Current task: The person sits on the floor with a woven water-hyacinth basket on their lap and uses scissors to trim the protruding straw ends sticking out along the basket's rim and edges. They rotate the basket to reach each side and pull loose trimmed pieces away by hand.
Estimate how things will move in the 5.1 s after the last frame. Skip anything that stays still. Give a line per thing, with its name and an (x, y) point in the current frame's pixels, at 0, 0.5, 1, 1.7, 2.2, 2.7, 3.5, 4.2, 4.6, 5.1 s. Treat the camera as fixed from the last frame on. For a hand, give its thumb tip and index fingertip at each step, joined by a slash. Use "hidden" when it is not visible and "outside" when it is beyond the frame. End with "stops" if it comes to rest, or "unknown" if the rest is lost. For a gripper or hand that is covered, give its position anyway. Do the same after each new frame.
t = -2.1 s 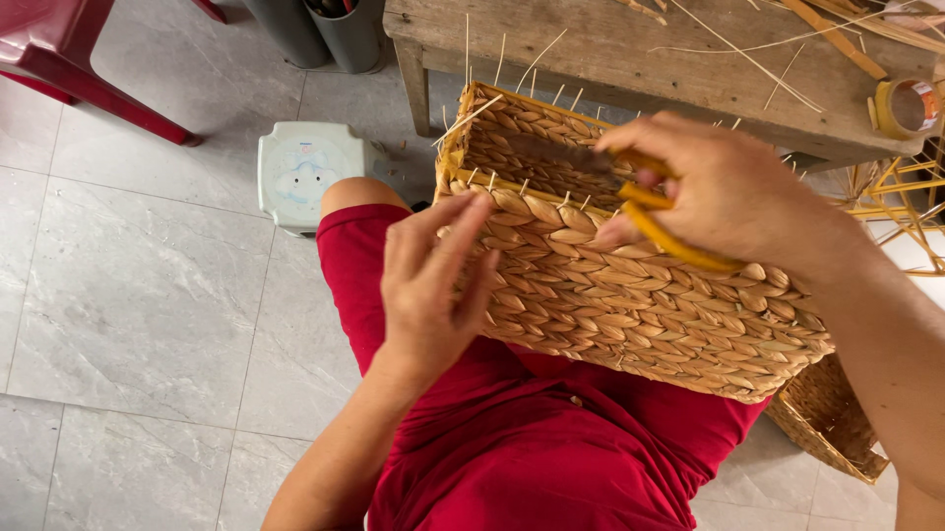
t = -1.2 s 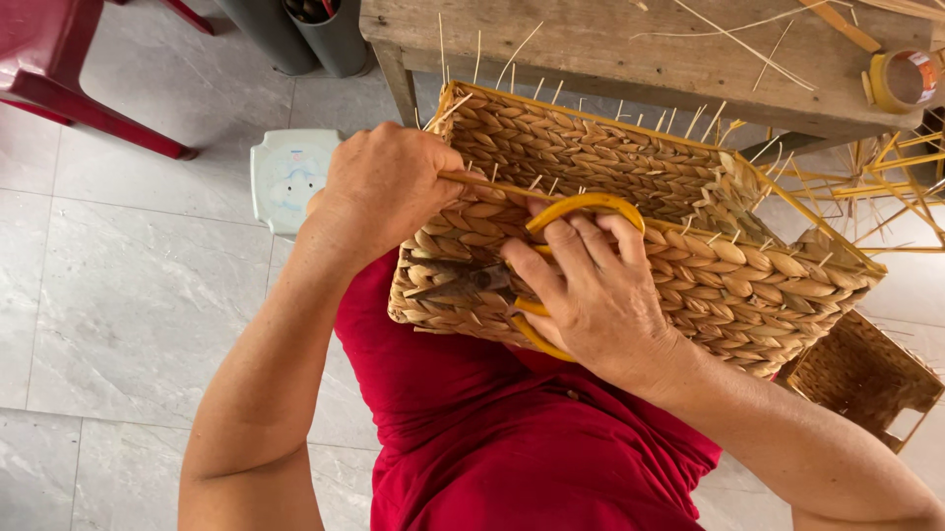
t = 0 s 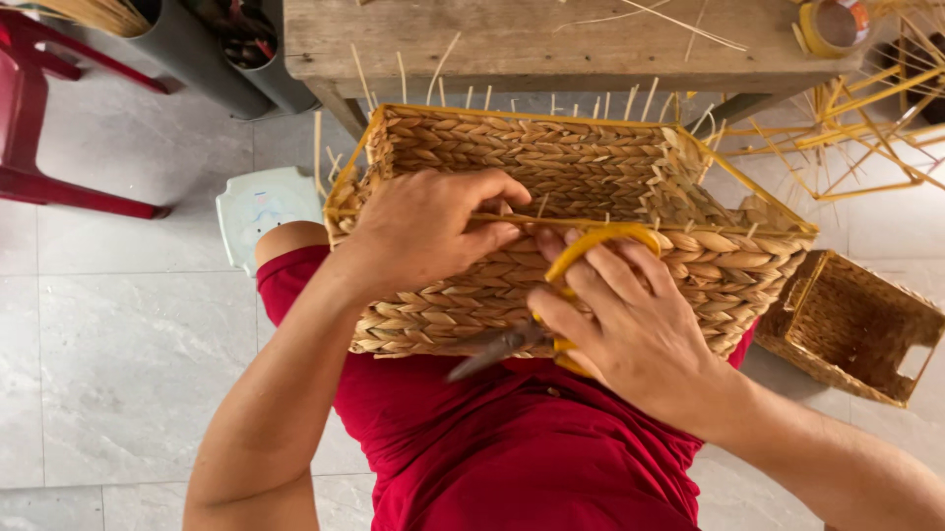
large woven water-hyacinth basket: (558, 229) (569, 240) (578, 237) (587, 237) (609, 272) (581, 272) (588, 286) (586, 282) (586, 274) (586, 274)
yellow-handled scissors: (546, 322) (654, 331) (661, 331) (737, 311) (824, 365) (752, 403) (719, 381) (628, 350) (671, 340) (644, 333)
left hand: (515, 231)/(516, 196) (644, 248)/(620, 242) (652, 250)/(617, 248) (656, 235)/(655, 227) (651, 209)/(665, 190) (589, 419)/(608, 386) (578, 322)/(564, 322) (543, 328)/(532, 337) (497, 357)/(501, 347) (397, 332)/(391, 334)
right hand: (566, 337)/(541, 295) (664, 339)/(661, 301) (670, 349)/(677, 301) (724, 337)/(754, 282) (768, 345)/(838, 313) (713, 396)/(767, 373) (686, 401)/(720, 353) (644, 377)/(629, 328) (676, 371)/(670, 312) (650, 364)/(636, 309)

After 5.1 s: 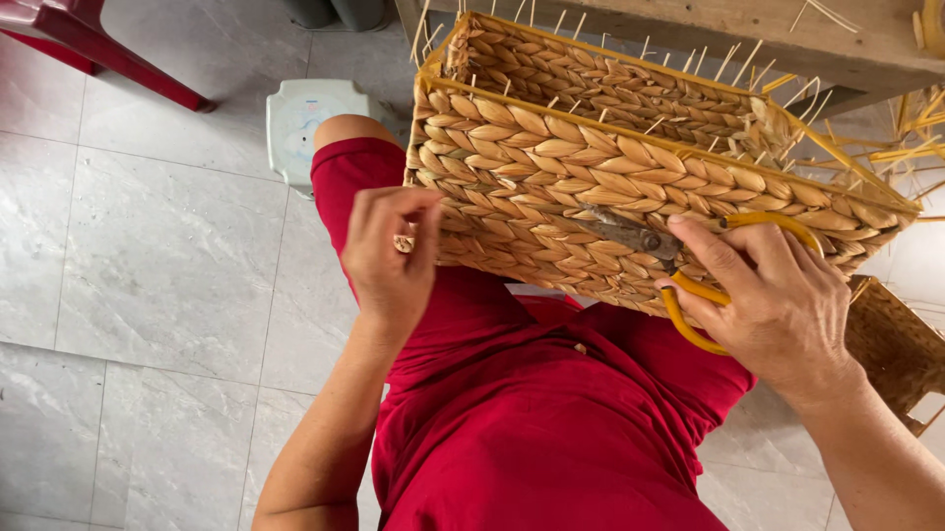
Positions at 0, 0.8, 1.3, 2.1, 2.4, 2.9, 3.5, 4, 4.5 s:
large woven water-hyacinth basket: (635, 177) (635, 174) (633, 175) (630, 183) (630, 183) (630, 183) (630, 183) (607, 191) (609, 248)
yellow-handled scissors: (676, 257) (612, 220) (579, 215) (547, 328) (548, 320) (543, 320) (795, 351) (808, 339) (864, 352)
small curled straw scrap: (403, 243) hidden hidden hidden (371, 290) stops
left hand: (435, 199)/(431, 194) (494, 178)/(488, 175) (492, 178)/(483, 175) (420, 259)/(423, 267) (434, 282)/(436, 292) (429, 283)/(434, 297) (410, 258)/(413, 241) (848, 236)/(863, 174) (908, 335)/(868, 318)
right hand: (673, 293)/(676, 225) (629, 248)/(603, 182) (596, 243)/(568, 180) (557, 321)/(521, 318) (548, 338)/(520, 311) (542, 342)/(518, 315) (783, 399)/(769, 322) (792, 340)/(804, 318) (861, 353)/(848, 327)

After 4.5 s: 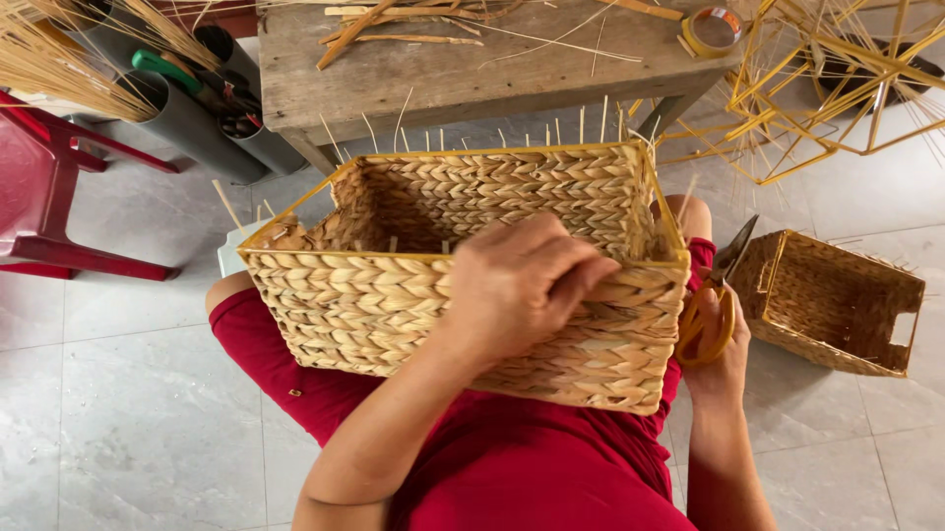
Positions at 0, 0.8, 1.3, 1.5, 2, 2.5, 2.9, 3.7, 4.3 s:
large woven water-hyacinth basket: (475, 277) (540, 263) (519, 287) (515, 286) (501, 292) (500, 290) (500, 293) (511, 279) (511, 253)
yellow-handled scissors: (716, 292) (682, 376) (697, 403) (599, 382) (553, 370) (561, 375) (537, 387) (535, 461) (456, 414)
left hand: (609, 267)/(586, 265) (365, 217)/(381, 241) (389, 388)/(383, 347) (396, 364)/(397, 341) (414, 373)/(411, 353) (416, 379)/(405, 362) (408, 365)/(403, 345) (308, 390)/(312, 376) (369, 403)/(380, 367)
right hand: (709, 293)/(701, 276) (654, 373)/(675, 355) (672, 445)/(684, 353) (598, 433)/(580, 336) (554, 427)/(523, 329) (545, 422)/(528, 325) (518, 433)/(507, 339) (530, 478)/(492, 420) (478, 426)/(434, 408)

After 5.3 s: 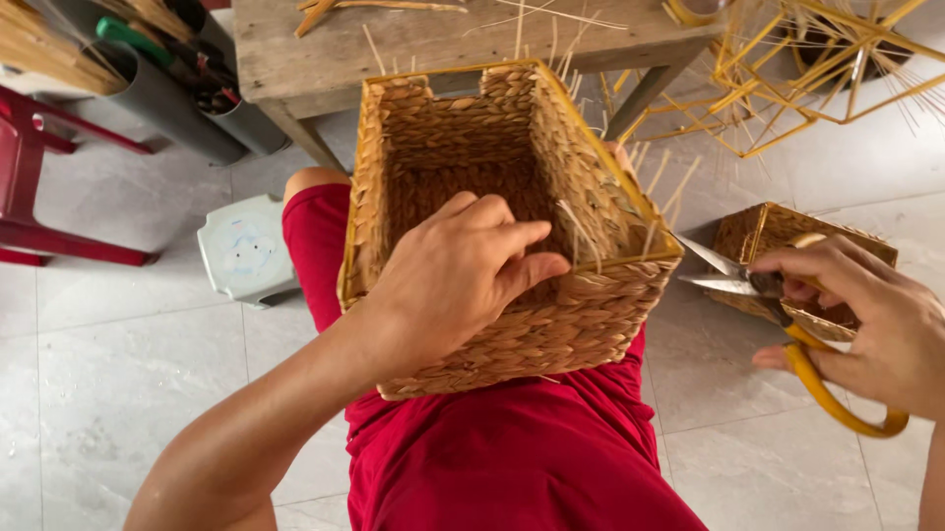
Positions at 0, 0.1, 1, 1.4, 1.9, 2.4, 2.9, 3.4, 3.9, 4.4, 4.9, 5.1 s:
large woven water-hyacinth basket: (499, 236) (507, 238) (520, 234) (522, 240) (519, 234) (516, 238) (516, 236) (519, 239) (517, 240) (522, 236) (520, 231) (519, 207)
yellow-handled scissors: (783, 307) (788, 309) (746, 285) (753, 287) (731, 286) (735, 296) (713, 292) (730, 319) (714, 323) (712, 328) (680, 338) (669, 337)
left hand: (564, 268)/(548, 223) (608, 259)/(588, 227) (677, 249)/(672, 237) (673, 246)/(674, 229) (681, 250)/(684, 231) (673, 243)/(674, 229) (676, 237)/(676, 220) (601, 263)/(581, 249) (607, 284)/(597, 274) (582, 185)/(567, 186) (616, 275)/(599, 271) (611, 276)/(575, 273)
right hand: (757, 363)/(760, 267) (766, 360)/(765, 265) (733, 334)/(718, 251) (730, 343)/(714, 247) (702, 336)/(696, 247) (713, 339)/(708, 256) (690, 345)/(699, 254) (715, 375)/(727, 279) (685, 369)/(700, 281) (697, 365)/(711, 291) (677, 344)/(671, 320) (674, 339)/(653, 324)

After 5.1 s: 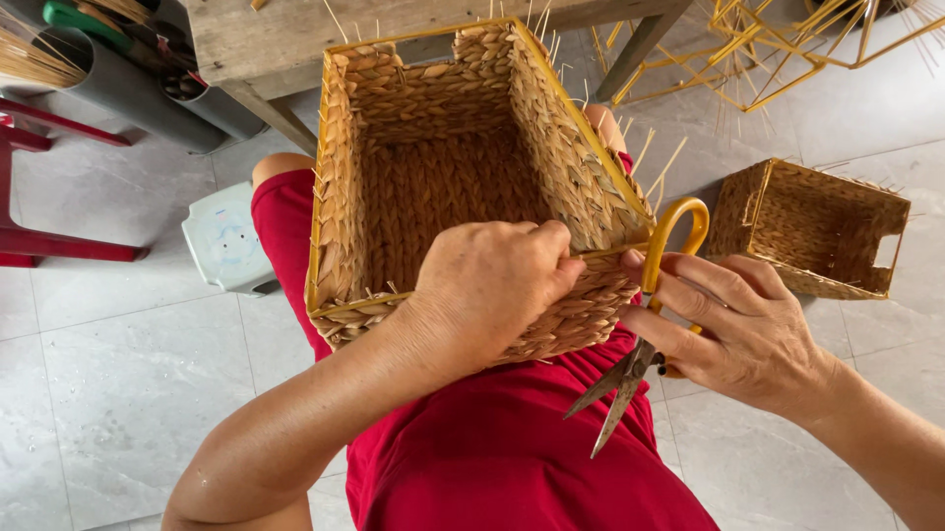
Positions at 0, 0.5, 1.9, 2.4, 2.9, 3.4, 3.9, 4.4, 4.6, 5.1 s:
large woven water-hyacinth basket: (472, 199) (481, 220) hidden hidden hidden (478, 206) (466, 164) (462, 165) (473, 154) (443, 147)
yellow-handled scissors: (647, 327) (625, 320) (616, 308) (599, 292) (610, 272) (741, 188) (662, 220) (673, 213) (682, 197) (631, 238)
left hand: (580, 268)/(542, 265) (588, 270)/(562, 261) unknown
right hand: (654, 328)/(628, 316) (634, 338)/(619, 306) (600, 307)/(612, 262) (587, 299)/(600, 254) (606, 285)/(610, 248) (734, 187)/(723, 162) (640, 230)/(659, 200) (648, 221)/(662, 199) (654, 213)/(674, 184) (621, 269)/(642, 206)

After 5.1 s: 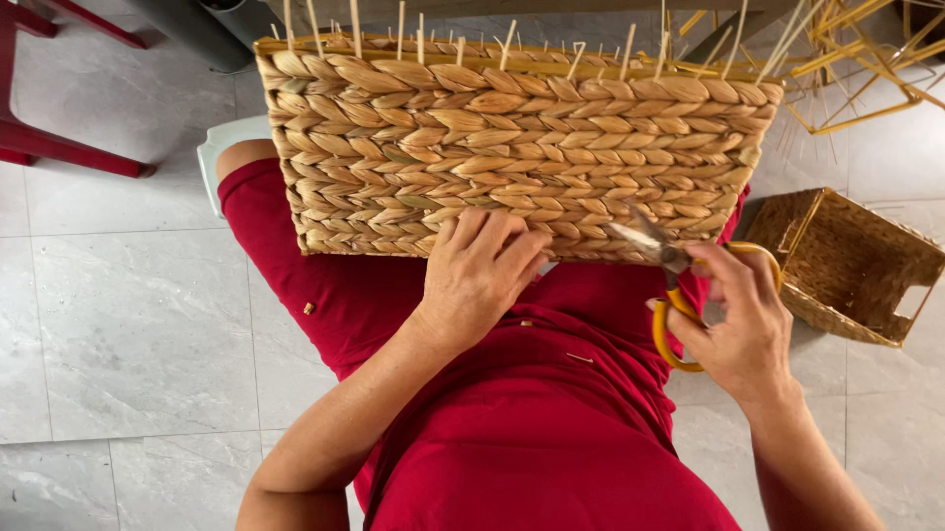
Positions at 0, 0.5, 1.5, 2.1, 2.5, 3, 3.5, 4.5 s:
large woven water-hyacinth basket: (514, 150) (517, 150) (519, 155) (517, 161) (517, 160) (514, 160) (514, 160) (495, 133)
yellow-handled scissors: (682, 274) (661, 284) (665, 275) (633, 270) (593, 263) (663, 292) (758, 251) (808, 136)
left hand: (540, 258)/(542, 241) (538, 253)/(536, 242) (529, 269)/(529, 260) (525, 254)/(513, 255) (512, 253)/(499, 253) (508, 335)/(508, 324) (573, 196)/(577, 185) (623, 229)/(647, 177)
right hand: (663, 302)/(703, 246) (656, 313)/(667, 261) (660, 300)/(649, 250) (638, 298)/(620, 250) (607, 290)/(574, 246) (654, 321)/(646, 258) (734, 285)/(771, 217) (806, 186)/(797, 112)

